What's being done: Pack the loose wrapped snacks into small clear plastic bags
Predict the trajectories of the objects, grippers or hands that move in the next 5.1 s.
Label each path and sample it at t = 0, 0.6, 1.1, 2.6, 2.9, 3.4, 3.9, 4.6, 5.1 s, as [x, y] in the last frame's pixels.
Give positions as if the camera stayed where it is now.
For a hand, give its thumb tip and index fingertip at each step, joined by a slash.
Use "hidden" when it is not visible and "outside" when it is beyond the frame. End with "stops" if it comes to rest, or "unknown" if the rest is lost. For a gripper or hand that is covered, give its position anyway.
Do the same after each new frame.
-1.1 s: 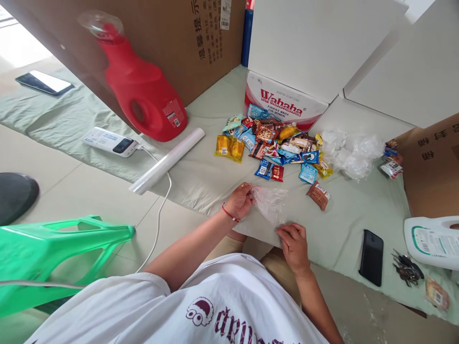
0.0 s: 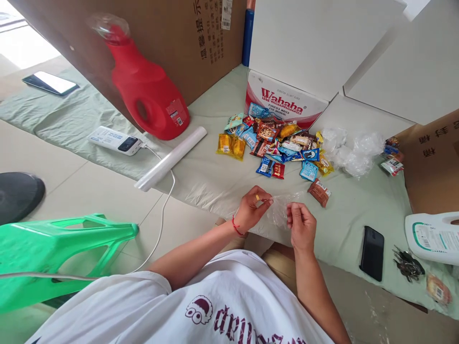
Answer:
clear plastic wrap sheet: [280, 209] [277, 216] [278, 206] [278, 216] [284, 223] [294, 230] [274, 212] [280, 210] [270, 209]
left hand: [275, 203]/[274, 202] [281, 206]/[279, 208] [269, 191]/[264, 194] [242, 183]/[245, 188] [255, 203]/[252, 187] [289, 222]/[289, 208] [247, 186]/[242, 197] [262, 201]/[267, 198] [255, 200]/[255, 182]

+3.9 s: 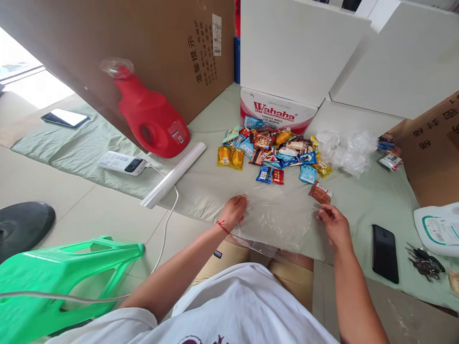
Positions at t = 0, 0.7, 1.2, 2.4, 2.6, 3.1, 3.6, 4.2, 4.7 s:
clear plastic wrap sheet: [278, 218] [284, 216] [274, 215] [274, 215] [274, 215] [274, 215] [274, 215] [270, 219] [269, 208]
blue cookie packet: [308, 159] [308, 159] [308, 159] [308, 159] [305, 159] [285, 201] [268, 212] stops
left hand: [249, 194]/[245, 206] [265, 208]/[269, 204] [258, 207]/[257, 190] [256, 204]/[257, 189] [256, 204]/[256, 189] [255, 204]/[257, 189] [250, 202]/[252, 187] [236, 233]/[244, 234] [242, 218]/[248, 192]
right hand: [323, 208]/[324, 208] [257, 226]/[252, 211] [298, 176]/[294, 177] [293, 184]/[288, 180] [308, 164]/[306, 152] [283, 206]/[286, 197] [273, 222]/[273, 205] [293, 248]/[285, 243] [294, 202]/[295, 214]

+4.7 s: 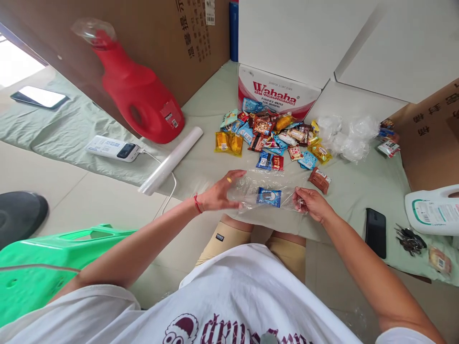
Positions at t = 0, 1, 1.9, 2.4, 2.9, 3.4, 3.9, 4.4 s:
clear plastic wrap sheet: [269, 193] [271, 191] [263, 198] [268, 194] [273, 198] [266, 192] [275, 192] [279, 197]
blue cookie packet: [269, 197] [270, 195] [263, 197] [269, 193] [269, 191] [263, 189] [272, 192] [285, 195]
left hand: [244, 202]/[248, 178] [262, 207]/[274, 196] [252, 182]/[239, 172] [263, 199]/[264, 197] [264, 204]/[268, 188] [265, 206]/[269, 199] [274, 197]/[275, 193] [268, 200]/[269, 199]
right hand: [294, 187]/[295, 198] [283, 174]/[282, 173] [273, 212]/[256, 204] [272, 212]/[262, 210] [284, 206]/[287, 205] [270, 183]/[268, 185] [284, 188]/[277, 190] [287, 202]/[291, 194]

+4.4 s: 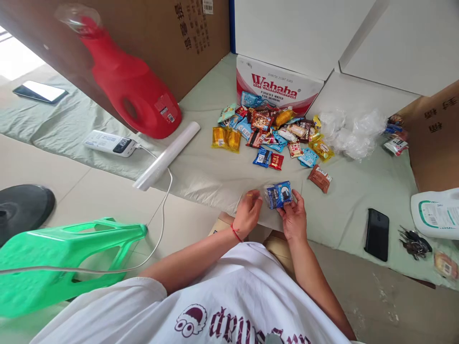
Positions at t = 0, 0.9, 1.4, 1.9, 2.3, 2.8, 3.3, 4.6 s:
clear plastic wrap sheet: [277, 195] [380, 177] [390, 164] [399, 152] stops
dark blue snack packet: [273, 197] [375, 176] hidden hidden hidden hidden hidden hidden
blue cookie packet: [283, 193] [385, 176] [393, 163] [399, 152] stops
clear plastic wrap sheet: hidden hidden hidden hidden [334, 122] [316, 140] [274, 195] [275, 199]
left hand: [264, 198]/[266, 197] [248, 185]/[245, 178] [243, 185]/[242, 182] [242, 185]/[242, 182] [242, 186]/[243, 191] [241, 188]/[243, 191] [271, 197]/[274, 198] unknown
right hand: [284, 201]/[289, 193] [381, 179]/[389, 180] unknown

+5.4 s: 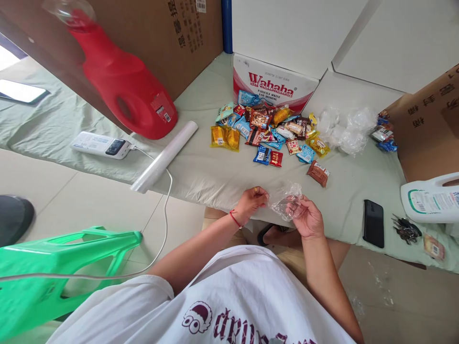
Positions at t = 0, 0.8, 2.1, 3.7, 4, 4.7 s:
clear plastic wrap sheet: [284, 201] [288, 210] [280, 193] [278, 190] [277, 191] [270, 200]
left hand: [273, 196]/[266, 198] [277, 197]/[270, 194] [266, 184]/[264, 188] [270, 201]/[258, 188] unknown
right hand: [300, 201]/[301, 201] [309, 204]/[311, 207] [302, 193]/[304, 196] [298, 186]/[303, 193] [298, 189]/[303, 195] [314, 197]/[316, 195]

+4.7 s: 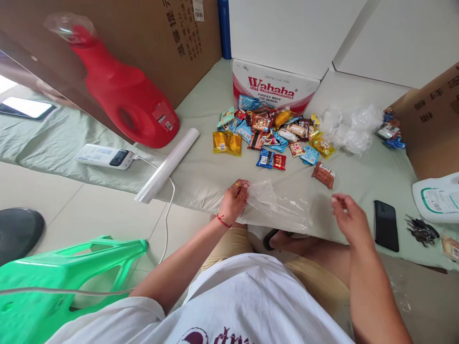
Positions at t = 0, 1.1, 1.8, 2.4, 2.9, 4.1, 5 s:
clear plastic wrap sheet: [276, 205] [278, 184] [287, 207] [274, 197] [280, 199] stops
peach-colored snack packet: [298, 129] [298, 129] [298, 129] [298, 129] [298, 129] [298, 129] [281, 187]
left hand: [251, 183]/[251, 187] [246, 158]/[243, 157] [267, 199]/[261, 205] [233, 169]/[234, 178] [266, 187]/[268, 177] [262, 187]/[265, 175] [261, 185]/[265, 173]

